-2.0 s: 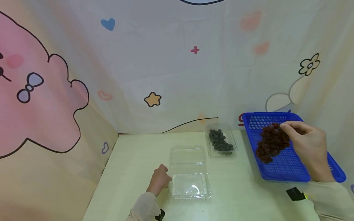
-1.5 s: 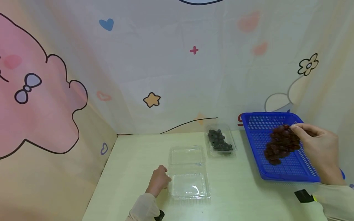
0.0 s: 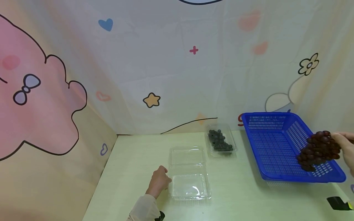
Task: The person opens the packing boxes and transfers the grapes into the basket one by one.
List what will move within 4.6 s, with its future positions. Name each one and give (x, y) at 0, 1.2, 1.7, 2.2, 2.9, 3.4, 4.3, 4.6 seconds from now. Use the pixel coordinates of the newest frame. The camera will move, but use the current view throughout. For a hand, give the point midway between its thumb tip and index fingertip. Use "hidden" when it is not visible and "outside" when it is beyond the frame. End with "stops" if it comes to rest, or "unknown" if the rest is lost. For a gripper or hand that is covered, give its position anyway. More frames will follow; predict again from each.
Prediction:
bunch of red grapes: (319, 150) (321, 151) (317, 147) (311, 142) (304, 135) (300, 132) (291, 125) (288, 124)
right hand: (328, 131) (328, 133) (323, 129) (315, 125) (311, 121) (308, 118) (296, 112) (294, 111)

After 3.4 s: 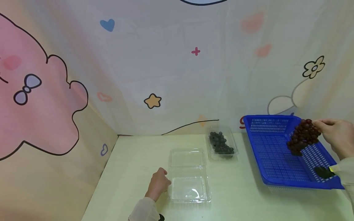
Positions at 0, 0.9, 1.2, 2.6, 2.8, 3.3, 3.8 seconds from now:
bunch of red grapes: (304, 136) (294, 129) (291, 128) (288, 132) (289, 134) (289, 140) (290, 143)
right hand: (312, 122) (300, 115) (297, 114) (296, 120) (298, 122) (299, 127) (298, 132)

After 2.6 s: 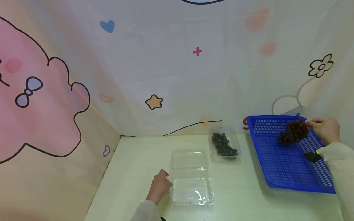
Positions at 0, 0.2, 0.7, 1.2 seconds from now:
bunch of red grapes: (294, 133) (295, 135) (295, 141) (295, 144)
right hand: (302, 121) (303, 123) (304, 128) (304, 133)

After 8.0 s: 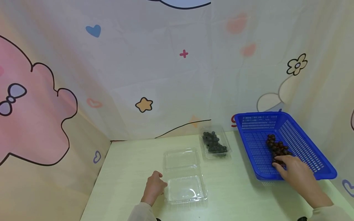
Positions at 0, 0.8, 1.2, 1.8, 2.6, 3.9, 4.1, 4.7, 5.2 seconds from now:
empty open clear clamshell box: (184, 176) (184, 176) (184, 176) (183, 176) (177, 170) (166, 159) stops
left hand: (167, 175) (167, 175) (167, 175) (167, 174) (162, 169) (150, 157) (149, 156) stops
right hand: (269, 159) (254, 165) (251, 169) stops

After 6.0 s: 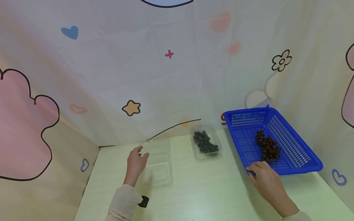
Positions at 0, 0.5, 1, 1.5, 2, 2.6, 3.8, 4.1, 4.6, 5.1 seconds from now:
clear box of dark grapes: (205, 142) (205, 142) (205, 142) (205, 142) (205, 142) (205, 142) (205, 142) (204, 143) (204, 146) (203, 149)
left hand: (149, 147) (164, 145) (176, 146) (185, 148) (190, 148) (193, 148) (199, 150) (199, 152) (197, 155) (196, 158)

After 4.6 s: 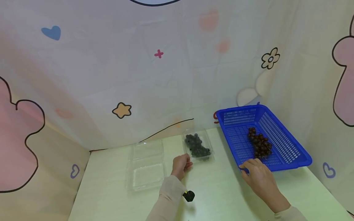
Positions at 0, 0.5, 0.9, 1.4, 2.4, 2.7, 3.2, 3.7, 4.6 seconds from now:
clear box of dark grapes: (197, 146) (196, 149) (195, 150) (194, 152) (194, 159) (194, 160) (196, 164) (195, 165) (196, 171)
left hand: (190, 155) (189, 159) (188, 160) (188, 162) (186, 170) (186, 171) (186, 173) (186, 175) (187, 181)
right hand: (238, 165) (237, 166) (237, 166) (236, 164) (217, 164) (214, 163) (210, 165) (210, 167) (210, 177)

